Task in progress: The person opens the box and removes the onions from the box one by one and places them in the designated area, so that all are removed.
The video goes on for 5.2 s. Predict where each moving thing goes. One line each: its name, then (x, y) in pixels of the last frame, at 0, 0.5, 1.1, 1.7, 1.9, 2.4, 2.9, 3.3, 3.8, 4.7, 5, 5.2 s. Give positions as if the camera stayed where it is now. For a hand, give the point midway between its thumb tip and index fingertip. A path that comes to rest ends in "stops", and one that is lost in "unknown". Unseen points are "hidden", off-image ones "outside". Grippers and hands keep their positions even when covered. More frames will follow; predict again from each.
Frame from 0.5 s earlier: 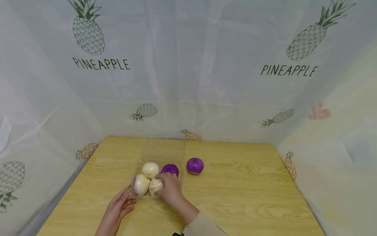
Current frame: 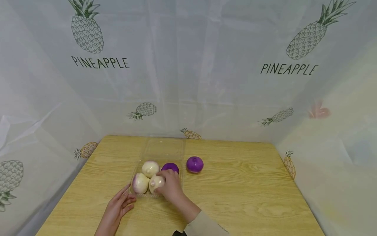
white onion with purple base: (157, 184) (162, 178) (176, 170) (191, 166) (195, 165) (204, 164) (212, 164) stops
right hand: (155, 186) (161, 179) (177, 169) (193, 165) (198, 164) (208, 164) (215, 164) stops

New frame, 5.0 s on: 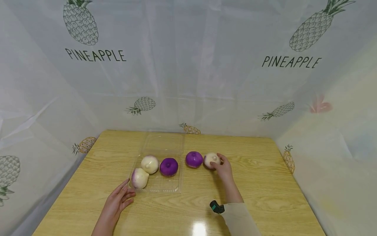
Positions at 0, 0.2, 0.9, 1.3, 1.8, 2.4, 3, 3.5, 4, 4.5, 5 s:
right hand: (216, 160) (217, 159) (205, 157) (189, 161) (177, 167) (172, 168) (169, 169) (169, 170) (169, 171) (164, 171) (163, 173)

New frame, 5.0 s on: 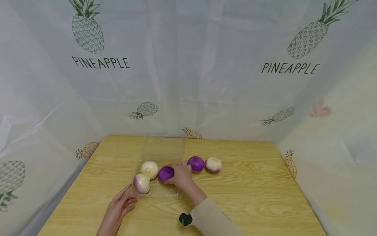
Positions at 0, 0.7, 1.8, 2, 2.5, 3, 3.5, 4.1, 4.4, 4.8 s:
purple onion: (167, 175) (168, 170) (201, 159) (206, 159) (220, 157) (228, 159) (232, 163) (231, 166) stops
right hand: (165, 177) (166, 172) (200, 161) (206, 160) (221, 159) (230, 160) (233, 164) (233, 167) (233, 168) unknown

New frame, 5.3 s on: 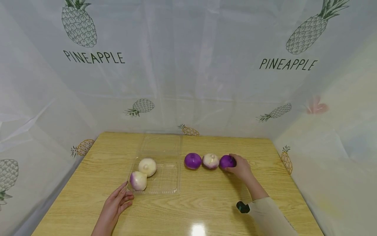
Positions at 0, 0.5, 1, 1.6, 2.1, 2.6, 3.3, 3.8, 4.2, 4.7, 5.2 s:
right hand: (230, 163) (230, 164) (230, 161) (206, 163) (184, 171) (166, 175) (150, 179) (143, 183) (140, 185) stops

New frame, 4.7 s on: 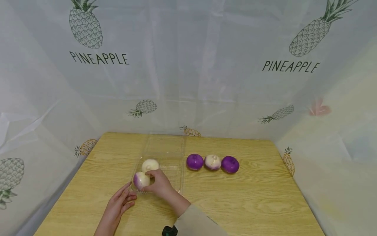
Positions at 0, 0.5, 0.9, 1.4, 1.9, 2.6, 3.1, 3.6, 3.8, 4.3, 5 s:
white onion with purple base: (141, 181) (142, 181) (142, 181) (144, 181) (154, 177) (172, 175) (191, 171) (212, 167) (221, 167) (235, 166) (245, 165)
right hand: (142, 185) (141, 185) (141, 184) (142, 184) (153, 181) (172, 179) (191, 176) (213, 172) (222, 170) (236, 169) (248, 168)

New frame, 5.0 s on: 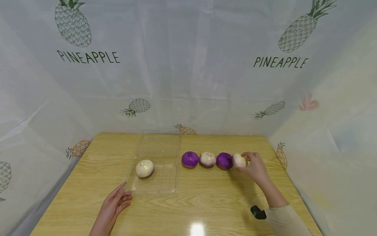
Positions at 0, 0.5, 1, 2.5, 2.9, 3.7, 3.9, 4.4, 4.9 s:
right hand: (242, 164) (244, 164) (244, 165) (242, 163) (242, 163) (233, 159) (223, 158) (202, 157) (182, 161)

